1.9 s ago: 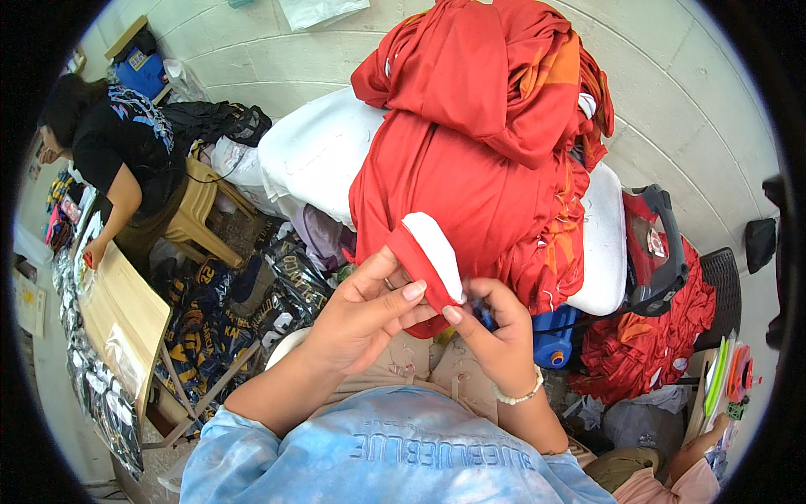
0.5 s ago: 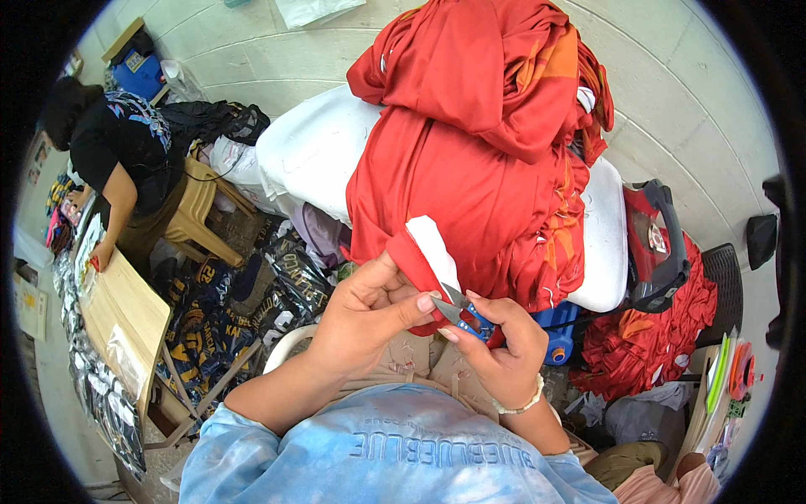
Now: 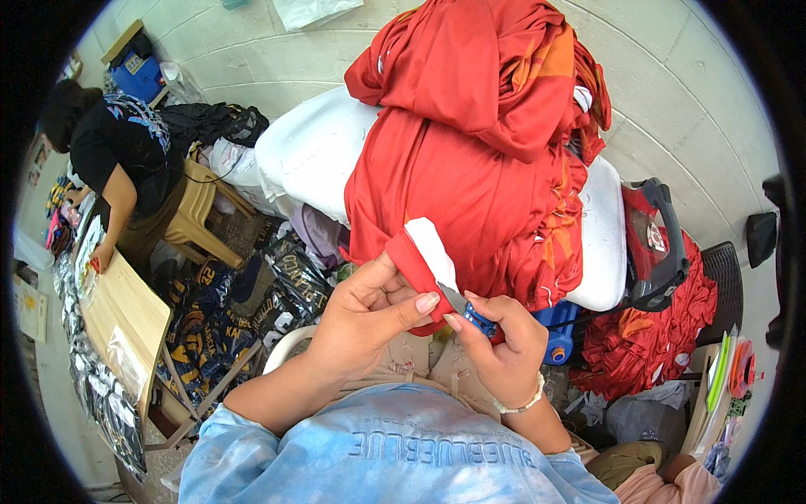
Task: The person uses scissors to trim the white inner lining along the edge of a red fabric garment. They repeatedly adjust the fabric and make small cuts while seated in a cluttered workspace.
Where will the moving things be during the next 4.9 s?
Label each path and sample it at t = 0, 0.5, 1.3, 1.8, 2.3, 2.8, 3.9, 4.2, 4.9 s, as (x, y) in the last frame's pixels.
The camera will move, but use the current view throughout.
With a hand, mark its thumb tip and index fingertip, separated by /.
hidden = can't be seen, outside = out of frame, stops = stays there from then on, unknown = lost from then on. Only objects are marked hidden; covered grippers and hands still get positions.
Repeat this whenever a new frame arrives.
left hand: (428, 303)/(431, 248) (425, 291)/(426, 243) (431, 303)/(428, 241) (436, 305)/(435, 248) (426, 289)/(412, 224) (431, 298)/(417, 231) (423, 289)/(413, 230) (429, 293)/(419, 233) (431, 303)/(420, 239)

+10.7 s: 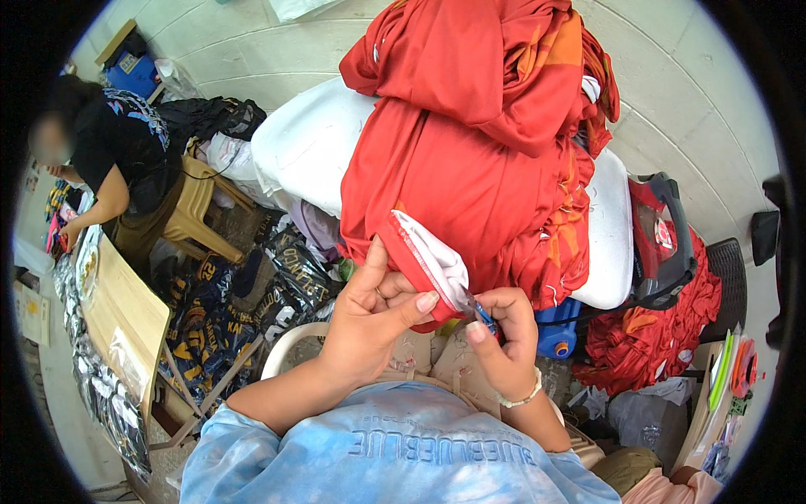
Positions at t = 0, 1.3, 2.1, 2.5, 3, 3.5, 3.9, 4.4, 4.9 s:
left hand: (430, 298)/(399, 224) (435, 305)/(397, 222) (431, 305)/(396, 225) (429, 307)/(398, 228) (424, 298)/(393, 223) (416, 292)/(383, 222) (423, 297)/(390, 224) (425, 301)/(394, 225) (422, 300)/(399, 227)
right hand: (461, 327)/(476, 310) (452, 335)/(468, 319) (447, 337)/(469, 305) (451, 330)/(469, 310) (452, 332)/(468, 316) (447, 338)/(466, 310) (449, 338)/(469, 310) (457, 336)/(475, 306) (457, 333)/(472, 307)

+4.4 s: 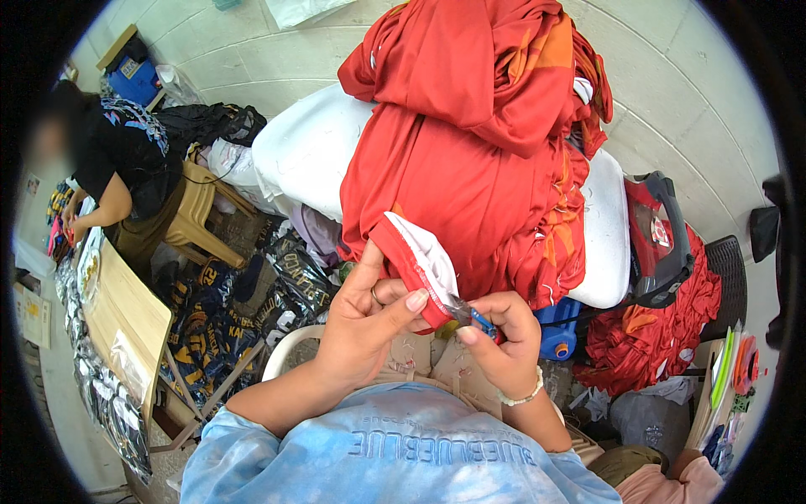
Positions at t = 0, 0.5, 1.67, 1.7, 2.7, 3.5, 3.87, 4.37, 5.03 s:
blue-handled thread snips: (475, 318) (473, 318) (474, 328) (474, 328) (466, 318) (469, 315) (469, 317) (478, 318) (520, 284)
left hand: (421, 299)/(391, 227) (419, 299)/(396, 228) (425, 310)/(398, 233) (424, 309)/(398, 233) (426, 305)/(412, 238) (424, 305)/(410, 237) (431, 310)/(415, 238) (432, 311)/(418, 240) (370, 271)/(376, 219)
right hand: (453, 335)/(471, 305) (453, 332)/(468, 306) (445, 336)/(457, 322) (447, 335)/(458, 320) (447, 333)/(461, 310) (450, 332)/(470, 309) (447, 326)/(478, 304) (453, 328)/(486, 305) (514, 295)/(512, 264)

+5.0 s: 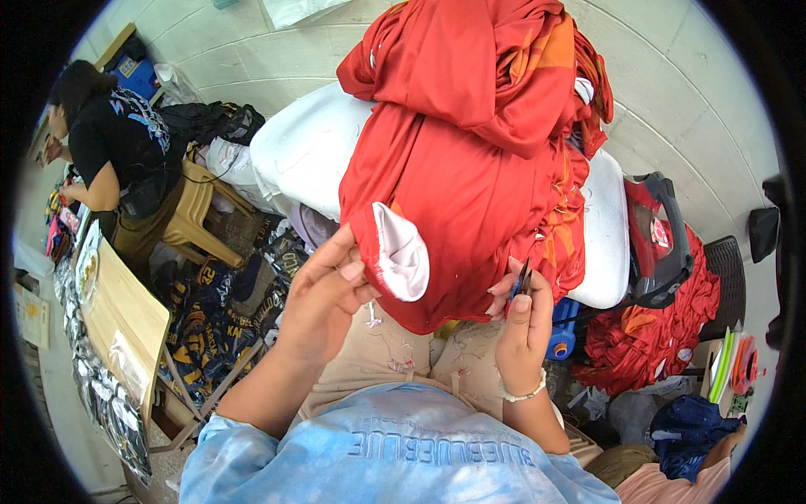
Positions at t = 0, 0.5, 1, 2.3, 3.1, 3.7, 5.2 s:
blue-handled thread snips: (520, 285) (518, 313) (522, 340) (502, 341) (508, 336) (468, 325) (488, 306)
left hand: (371, 272)/(376, 219) (186, 189)/(186, 161) unknown
right hand: (514, 296)/(513, 265) (491, 307)/(496, 293) (500, 328)/(502, 322) (483, 336)/(485, 326) (488, 333)/(492, 323) (453, 326)/(448, 329) (454, 300)/(441, 267)

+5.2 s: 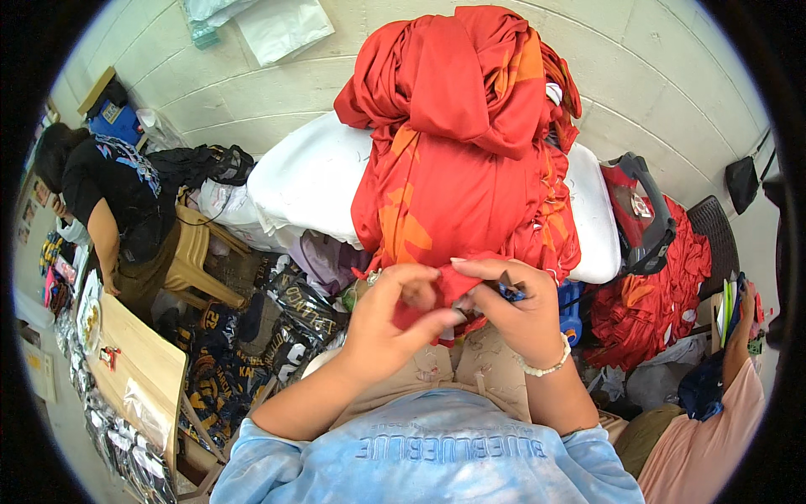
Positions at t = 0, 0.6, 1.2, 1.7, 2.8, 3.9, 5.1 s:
blue-handled thread snips: (506, 290) (524, 264) (623, 8) (572, 137) (509, 256) (509, 263) (541, 313)
red garment with white lining: (451, 239) (426, 259) (460, 205) (436, 144) (460, 169) (470, 175) (471, 183)
left hand: (443, 306)/(432, 278) (347, 267)/(355, 247) (374, 241)/(374, 236) (341, 128)/(375, 121) (450, 245)/(400, 145) (452, 241)/(417, 158) (456, 257)/(418, 165)
right hand: (476, 291)/(461, 262) (490, 264)/(494, 254) (599, 20)/(601, 11) (537, 119)/(532, 132) (478, 275)/(496, 236) (495, 288)/(530, 246) (495, 310)/(499, 268)

